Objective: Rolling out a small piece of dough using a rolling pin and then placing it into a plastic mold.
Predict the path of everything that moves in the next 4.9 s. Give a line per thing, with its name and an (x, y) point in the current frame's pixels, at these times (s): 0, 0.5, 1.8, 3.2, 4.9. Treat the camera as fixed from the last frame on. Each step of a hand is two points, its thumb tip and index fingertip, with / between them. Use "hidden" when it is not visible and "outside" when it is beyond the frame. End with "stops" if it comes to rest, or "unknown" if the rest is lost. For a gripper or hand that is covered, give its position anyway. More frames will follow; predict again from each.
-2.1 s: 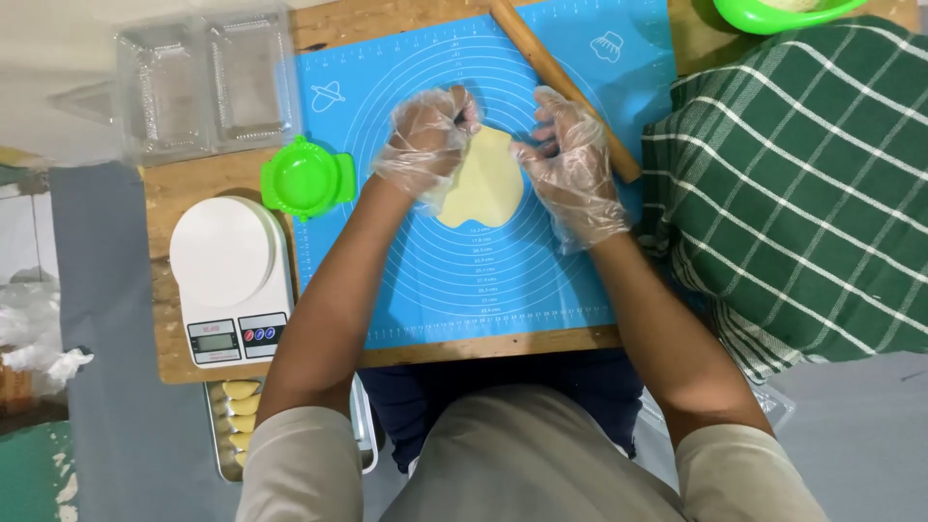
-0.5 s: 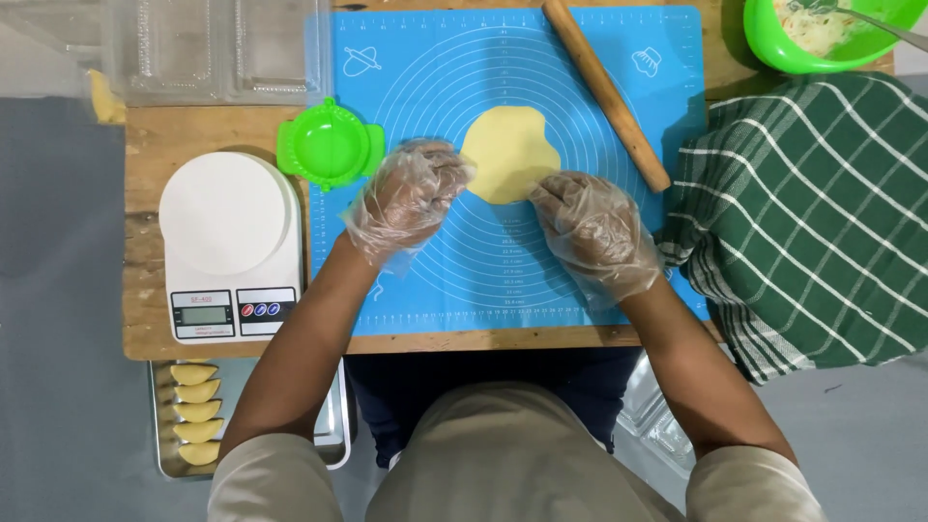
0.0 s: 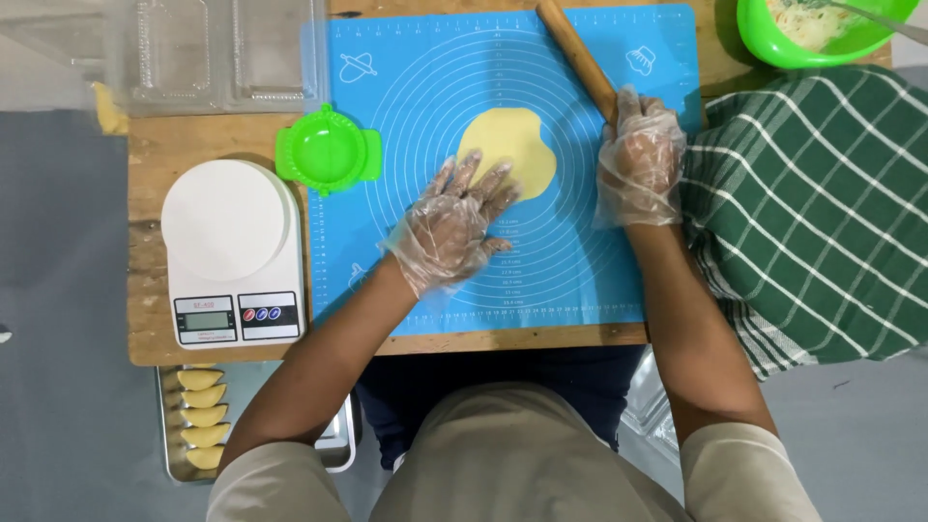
wooden rolling pin: (596, 87) (525, 158) (557, 137) (526, 146) (495, 141)
left hand: (513, 244)/(517, 177) (473, 168)/(471, 114) (540, 71)/(537, 15) (490, 144)/(483, 107) (439, 95)/(408, 47)
right hand: (614, 116)/(626, 92) (568, 172)/(563, 187) (588, 103)/(614, 51) (568, 98)/(601, 44) (530, 76)/(555, 14)

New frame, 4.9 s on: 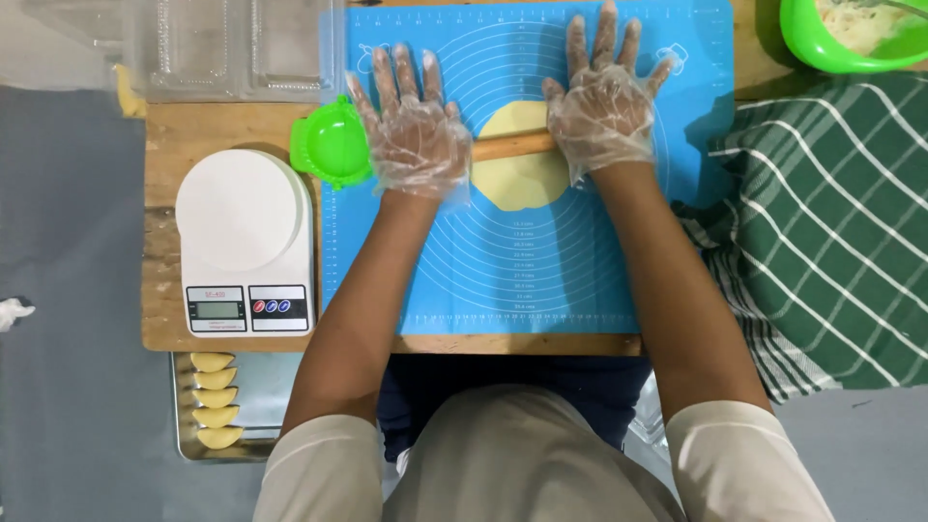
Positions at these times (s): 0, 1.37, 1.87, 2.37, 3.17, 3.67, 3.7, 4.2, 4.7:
wooden rolling pin: (510, 145) (519, 99) (536, 125) (554, 130) (557, 102) (553, 129) (553, 129) (543, 157) (544, 187)
left hand: (454, 97)/(424, 46) (497, 95)/(493, 26) (439, 74)/(462, 35) (547, 88)/(538, 22) (536, 21)/outside (531, 98)/(521, 32) (529, 100)/(521, 34) (500, 165)/(517, 123) (491, 189)/(504, 153)
right hand: (549, 79)/(579, 15) (546, 45)/outside (574, 82)/(604, 28) (595, 67)/(635, 19) outside (597, 60)/(636, 8) (595, 62)/(635, 10) (584, 124)/(600, 78) (586, 188)/(613, 135)

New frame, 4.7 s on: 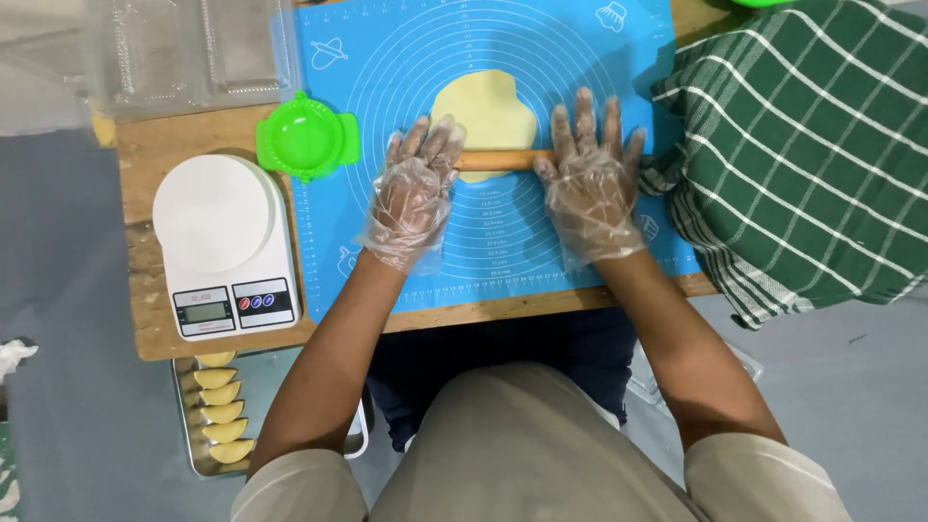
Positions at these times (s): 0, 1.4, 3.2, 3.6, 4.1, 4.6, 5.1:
wooden rolling pin: (503, 160) (475, 148) (496, 121) (489, 99) (491, 80) (495, 98) (497, 144)
left hand: (454, 169)/(460, 132) (429, 141)/(429, 98) (458, 74)/(434, 27) (440, 42)/outside outside (451, 110)/(445, 83) (452, 166)/(447, 124)
right hand: (541, 154)/(561, 100) (511, 143)/(533, 88) (522, 69)/(546, 13) (510, 26)/outside outside (534, 27)/outside (536, 137)/(560, 82)

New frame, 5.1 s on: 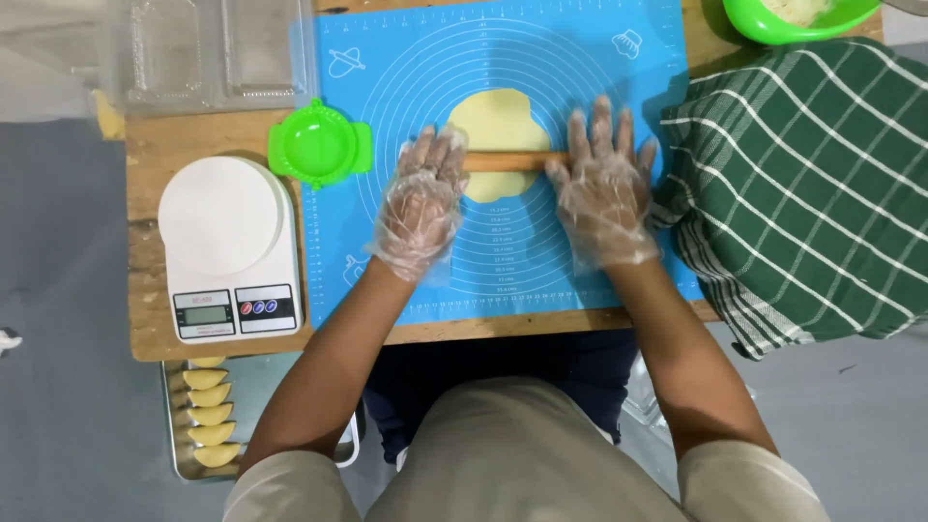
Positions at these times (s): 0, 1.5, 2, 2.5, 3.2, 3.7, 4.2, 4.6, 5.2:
wooden rolling pin: (510, 161) (484, 90) (508, 37) (586, 54) stops
flat piece of yellow dough: (496, 144) (496, 144) (496, 144) (505, 146) (494, 151) (503, 156) (523, 179) (497, 173) (492, 170)
left hand: (464, 180)/(462, 139) (435, 24)/outside (415, 15)/outside (464, 79)/(462, 69) (494, 104)/(499, 94) (504, 106)/(501, 91) (484, 157)/(478, 145) (459, 135)/(453, 132) (438, 123)/(433, 129)
right hand: (552, 158)/(578, 105) (503, 27)/outside (565, 68)/(555, 59) (608, 99)/(625, 68) (536, 133)/(545, 93) (532, 140)/(533, 117) (549, 168)/(554, 150) (521, 141)/(520, 127) (523, 119)/(523, 118)

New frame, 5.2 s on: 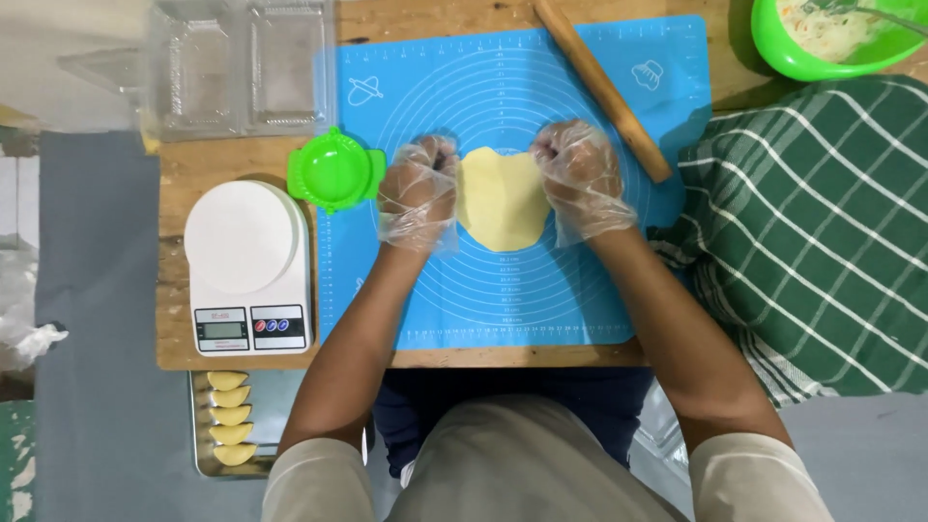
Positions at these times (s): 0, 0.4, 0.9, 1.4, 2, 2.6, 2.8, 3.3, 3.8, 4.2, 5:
wooden rolling pin: (602, 90) (600, 88) (601, 84) (589, 135) (516, 223) (532, 183) (532, 175) (534, 159) (535, 145) (528, 161) (515, 181)
left hand: (449, 153)/(445, 158) (521, 246)/(517, 179) (545, 295)/(551, 226) (544, 299)/(551, 243) (491, 204)/(477, 149) (503, 138)/(493, 89) (504, 125)/(491, 76) (500, 101)/(483, 50) (502, 162)/(487, 142) (489, 174)/(477, 141) (491, 130)/(479, 76)
right hand: (536, 149)/(535, 148) (584, 173)/(603, 149) (625, 128)/(632, 104) (603, 191)/(615, 168) (555, 247)/(554, 211) (569, 148)/(593, 90) (564, 133)/(591, 70) (556, 105)/(584, 31) (583, 53)/(605, 13) (569, 123)/(591, 70) (536, 128)/(565, 69)

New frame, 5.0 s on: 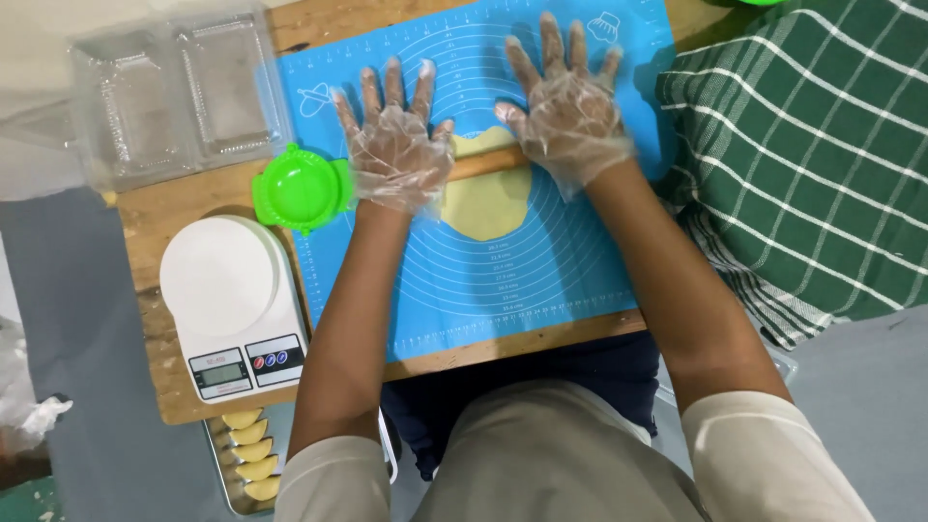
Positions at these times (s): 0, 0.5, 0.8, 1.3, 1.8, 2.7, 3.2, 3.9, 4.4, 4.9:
wooden rolling pin: (486, 162) (481, 141) (481, 152) (495, 180) (511, 208) (493, 183) (517, 199) (524, 235) (492, 175) (477, 195)
left hand: (450, 114)/(426, 59) (419, 85)/(392, 30) (431, 97)/(405, 44) (467, 158)/(438, 102) (495, 223)/(475, 165) (467, 210)/(453, 189) (476, 224)/(493, 178) (467, 244)/(470, 207) (417, 131)/(440, 118) (435, 175)/(426, 125)
right hand: (495, 103)/(514, 34) (485, 55)/outside (493, 68)/(505, 7) (515, 135)/(523, 71) (546, 191)/(555, 137) (505, 122)/(507, 66) (550, 163)/(564, 108) (550, 262)/(586, 201) (539, 149)/(564, 102) (519, 192)/(550, 132)

